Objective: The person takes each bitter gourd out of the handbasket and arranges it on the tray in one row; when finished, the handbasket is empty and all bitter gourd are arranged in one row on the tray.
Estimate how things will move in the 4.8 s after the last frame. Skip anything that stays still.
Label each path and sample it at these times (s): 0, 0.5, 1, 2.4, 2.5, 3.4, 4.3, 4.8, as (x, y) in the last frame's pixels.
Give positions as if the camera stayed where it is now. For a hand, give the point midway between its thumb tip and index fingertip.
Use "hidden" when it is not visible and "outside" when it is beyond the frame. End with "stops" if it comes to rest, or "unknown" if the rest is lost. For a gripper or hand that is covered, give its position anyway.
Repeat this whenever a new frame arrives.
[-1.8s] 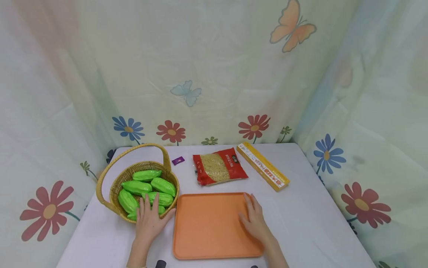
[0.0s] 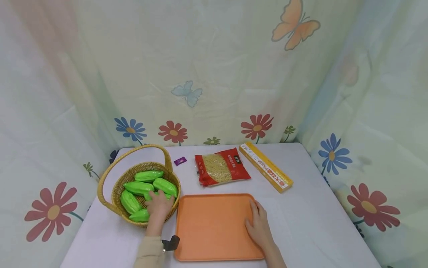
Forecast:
left hand: (175, 193) (177, 194) (177, 195) (173, 189) (173, 190) (165, 187) (163, 186) (163, 184)

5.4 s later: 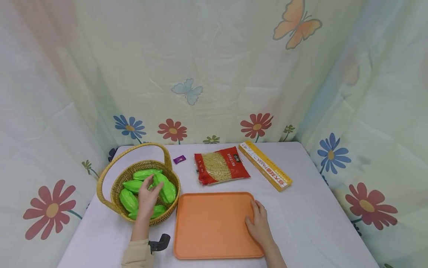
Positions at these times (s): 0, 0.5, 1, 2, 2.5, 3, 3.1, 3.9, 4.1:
green bitter gourd: (165, 188) (170, 185) (185, 191) (225, 212) (234, 217) (241, 218) (242, 218) (249, 222) (249, 222)
left hand: (168, 177) (177, 176) (192, 180) (234, 200) (243, 206) (250, 206) (251, 206) (256, 207) (256, 209)

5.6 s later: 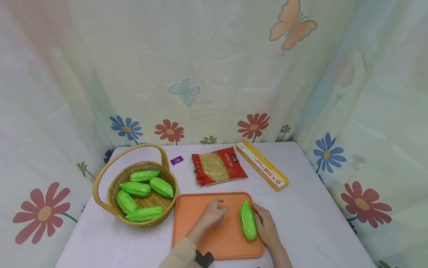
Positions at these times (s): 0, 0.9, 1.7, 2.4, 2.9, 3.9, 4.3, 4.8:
left hand: (236, 204) (184, 193) (145, 191) (143, 188) (157, 184) (169, 182) stops

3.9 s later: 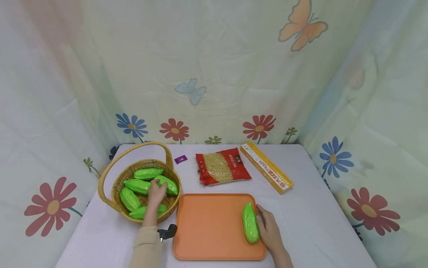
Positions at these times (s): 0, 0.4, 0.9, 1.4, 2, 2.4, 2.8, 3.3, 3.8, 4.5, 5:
green bitter gourd: (167, 185) (166, 184) (168, 184) (169, 184) (167, 184) (171, 183) (180, 184) (193, 189) (210, 208) (220, 223) (223, 225)
left hand: (172, 181) (170, 181) (173, 179) (176, 179) (174, 180) (177, 178) (185, 179) (198, 184) (217, 200) (229, 215) (232, 218)

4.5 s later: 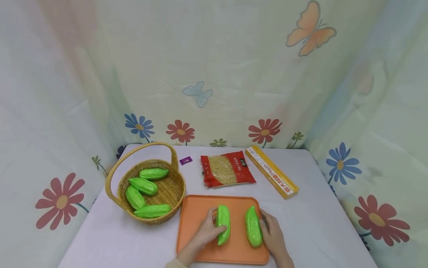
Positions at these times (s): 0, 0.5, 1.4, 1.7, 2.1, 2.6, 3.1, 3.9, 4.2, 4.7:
green bitter gourd: (223, 225) (225, 228) (233, 229) (235, 230) (236, 229) (239, 224) stops
left hand: (232, 218) (235, 221) (242, 223) (243, 223) (245, 224) (247, 219) (246, 222) (248, 223) (245, 222) (233, 214)

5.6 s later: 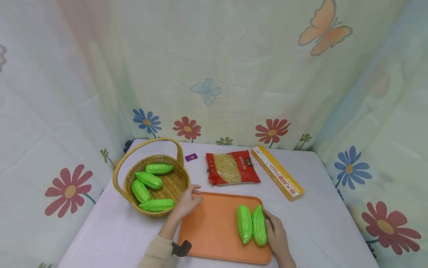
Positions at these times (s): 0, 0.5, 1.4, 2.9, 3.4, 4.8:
left hand: (212, 192) (197, 186) (165, 179) (164, 176) (166, 172) (160, 176)

